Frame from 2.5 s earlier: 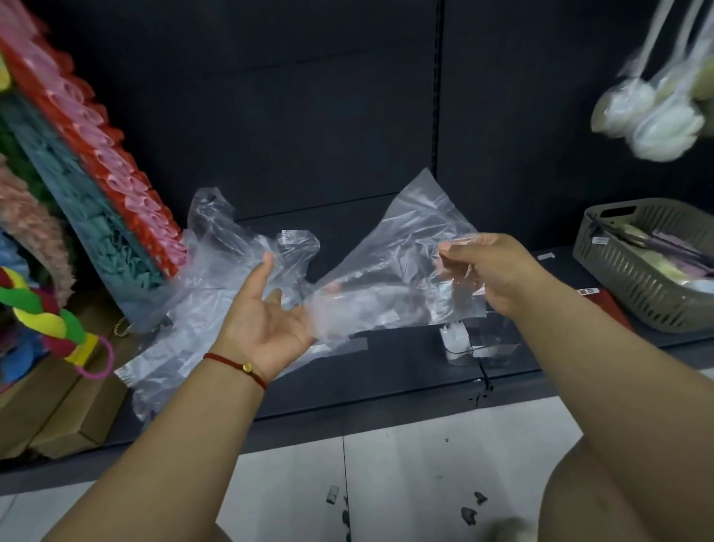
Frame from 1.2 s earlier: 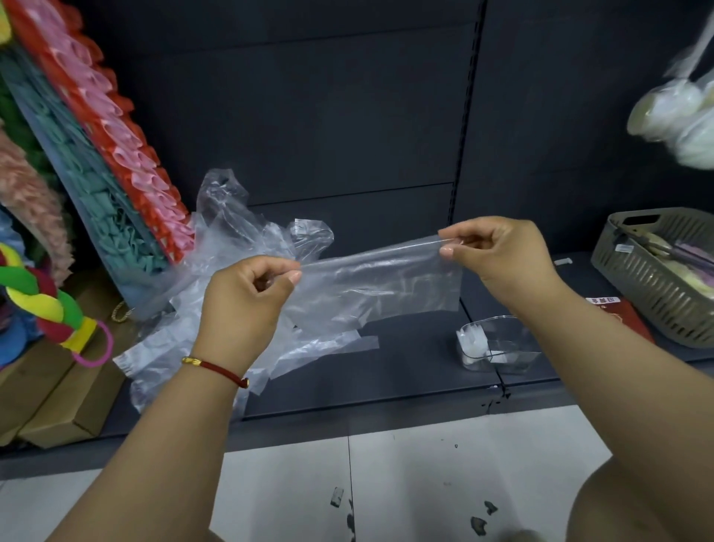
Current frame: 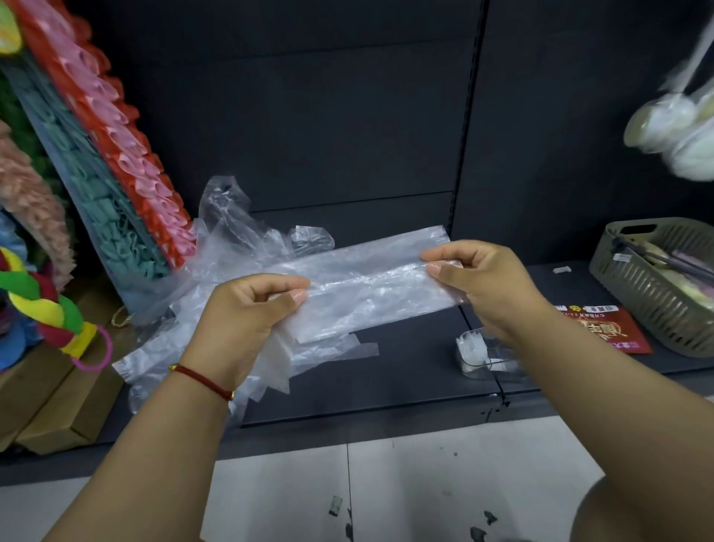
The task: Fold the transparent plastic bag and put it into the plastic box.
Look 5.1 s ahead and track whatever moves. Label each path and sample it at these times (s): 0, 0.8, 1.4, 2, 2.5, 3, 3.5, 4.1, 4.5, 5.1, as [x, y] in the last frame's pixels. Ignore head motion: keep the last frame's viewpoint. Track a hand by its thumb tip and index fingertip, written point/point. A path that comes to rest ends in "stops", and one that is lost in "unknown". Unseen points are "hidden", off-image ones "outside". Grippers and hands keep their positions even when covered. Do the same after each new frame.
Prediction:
transparent plastic bag: [366, 286] [369, 295] [385, 365] [353, 346] [367, 312] [375, 334] [384, 343] [380, 343] [378, 347] [357, 312]
left hand: [305, 297]/[307, 281] [299, 292]/[302, 298] [397, 329]/[400, 340] [309, 267]/[321, 278] [365, 302]/[371, 312] [357, 294]/[365, 303] [345, 281]/[372, 288] [362, 302]/[370, 296] [365, 303]/[361, 284] [349, 301]/[351, 317]
right hand: [426, 267]/[423, 257] [432, 278]/[436, 276] [387, 294]/[385, 285] [358, 355]/[373, 356] [369, 311]/[378, 321] [375, 290]/[374, 311] [383, 293]/[393, 308] [378, 297]/[384, 304] [375, 302]/[385, 282] [374, 296]/[385, 298]

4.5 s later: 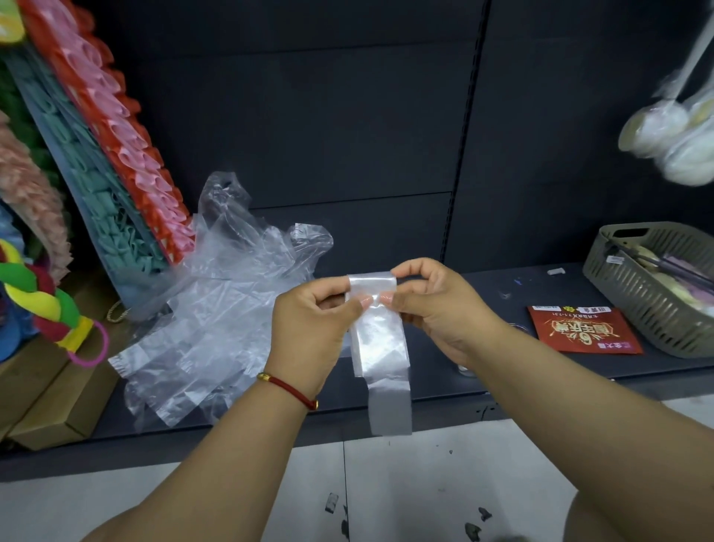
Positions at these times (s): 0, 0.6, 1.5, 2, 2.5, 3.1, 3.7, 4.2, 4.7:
transparent plastic bag: [380, 341] [359, 307] [375, 297] [376, 301] [379, 308] [374, 308] [373, 283] [383, 278] [389, 286]
left hand: [368, 298]/[364, 279] [352, 296]/[353, 312] [374, 314]/[375, 322] [368, 303]/[365, 320] [366, 317]/[367, 313] [368, 303]/[370, 308] [364, 294]/[372, 298] [366, 293]/[377, 300] [380, 291]/[384, 301]
right hand: [378, 297]/[387, 277] [376, 292]/[386, 294] [377, 311]/[372, 316] [380, 313]/[380, 278] [378, 312]/[388, 265] [373, 314]/[387, 265] [380, 301]/[380, 302] [393, 292]/[390, 293] [393, 283]/[403, 297]

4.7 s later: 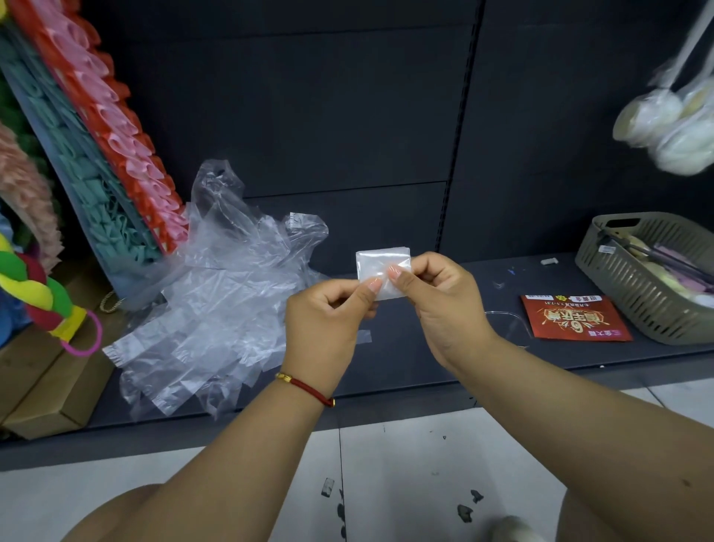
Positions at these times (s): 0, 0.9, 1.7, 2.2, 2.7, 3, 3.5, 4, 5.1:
transparent plastic bag: [384, 272] [402, 298] [473, 270] [493, 328] [483, 339] [485, 334] [489, 340] stops
transparent plastic bag: [224, 220] [224, 220] [224, 220] [224, 220] [224, 220] [224, 220] [224, 220] [224, 220] [332, 216]
left hand: [375, 277]/[379, 287] [385, 269]/[396, 294] [468, 245]/[472, 240] [473, 338]/[462, 322] [485, 357]/[472, 335] [470, 357]/[470, 330] [347, 331]/[330, 309] [264, 264]/[255, 245] [329, 235]/[321, 203]
right hand: [388, 269]/[398, 283] [398, 275]/[412, 290] [482, 261]/[488, 264] [507, 318]/[509, 333] [497, 331]/[498, 339] [494, 321]/[499, 332] [358, 356]/[367, 346] [330, 380]/[337, 370] [367, 149]/[357, 180]

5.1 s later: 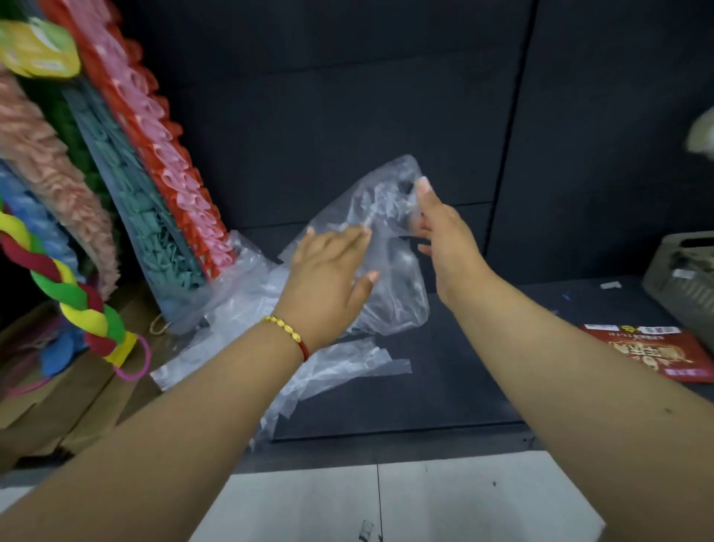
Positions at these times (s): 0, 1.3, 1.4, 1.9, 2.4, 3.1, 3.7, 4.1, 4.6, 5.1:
transparent plastic bag: [374, 246] [358, 324] [357, 332] [355, 323] [395, 338] [374, 359] [344, 356] [330, 386] [347, 337] [354, 335]
left hand: [373, 272]/[364, 235] [266, 310]/[277, 323] [262, 310]/[270, 327] [264, 303]/[275, 331] [322, 337]/[338, 351] [260, 324]/[275, 337] [229, 314]/[244, 329] [311, 310]/[332, 321] [259, 287]/[275, 298] [262, 320]/[263, 303]
right hand: [415, 181]/[402, 212] [456, 268]/[460, 238] [465, 264]/[446, 251] [474, 250]/[443, 270] [426, 283]/[434, 302] [426, 317]/[439, 357] [440, 321]/[428, 332] [392, 345]/[395, 418] [409, 294]/[390, 301] [419, 274]/[430, 251]

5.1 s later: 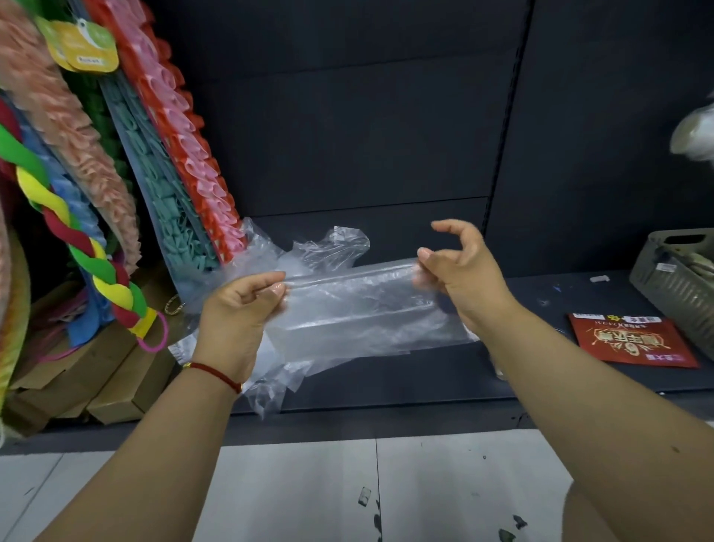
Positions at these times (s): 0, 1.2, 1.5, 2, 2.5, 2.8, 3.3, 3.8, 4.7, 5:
transparent plastic bag: [359, 311] [351, 290] [344, 289] [346, 284] [346, 291] [347, 305] [361, 335] [348, 321] [395, 328] [407, 328]
left hand: [282, 287]/[284, 272] [265, 257]/[260, 262] [264, 257]/[246, 229] [294, 307]/[291, 278] [283, 291]/[282, 278] [274, 270]/[275, 281] [315, 253]/[311, 258] [323, 265]/[325, 290] [335, 238]/[378, 246] [340, 244]/[397, 267]
right hand: [419, 251]/[430, 231] [406, 248]/[423, 217] [399, 278]/[397, 271] [402, 288]/[399, 264] [402, 286]/[400, 271] [399, 314]/[412, 314] [349, 340]/[351, 337] [349, 333]/[359, 334] [390, 276]/[391, 293] [399, 276]/[399, 288]

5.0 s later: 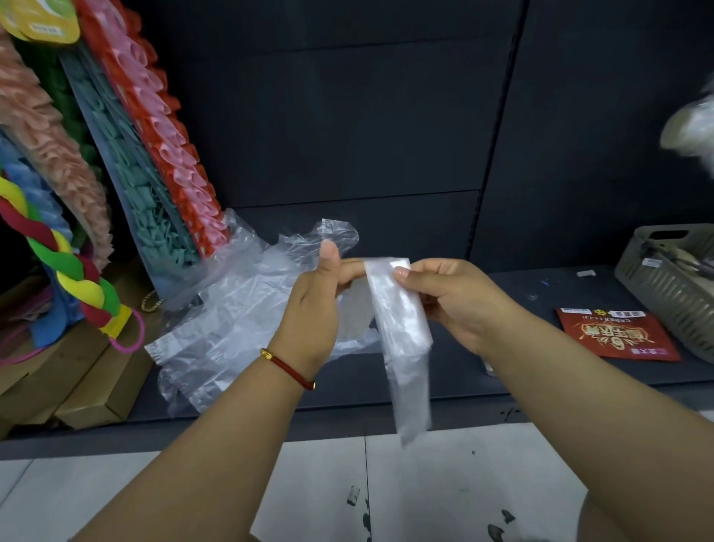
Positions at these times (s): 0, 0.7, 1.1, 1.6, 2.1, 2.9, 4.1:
transparent plastic bag: [402, 330] [383, 322] [394, 288] [378, 265] [397, 280] [378, 295] [406, 279]
left hand: [330, 239]/[391, 265] [373, 280]/[381, 266] [387, 295]/[383, 312] [375, 279]/[377, 291] [393, 298]/[391, 313] [375, 283]/[370, 301] [406, 272]/[401, 275]
right hand: [392, 273]/[392, 286] [384, 290]/[394, 290] [402, 266]/[416, 254] [403, 257]/[373, 315] [386, 289]/[399, 308] [383, 332]/[380, 289] [420, 265]/[435, 285]

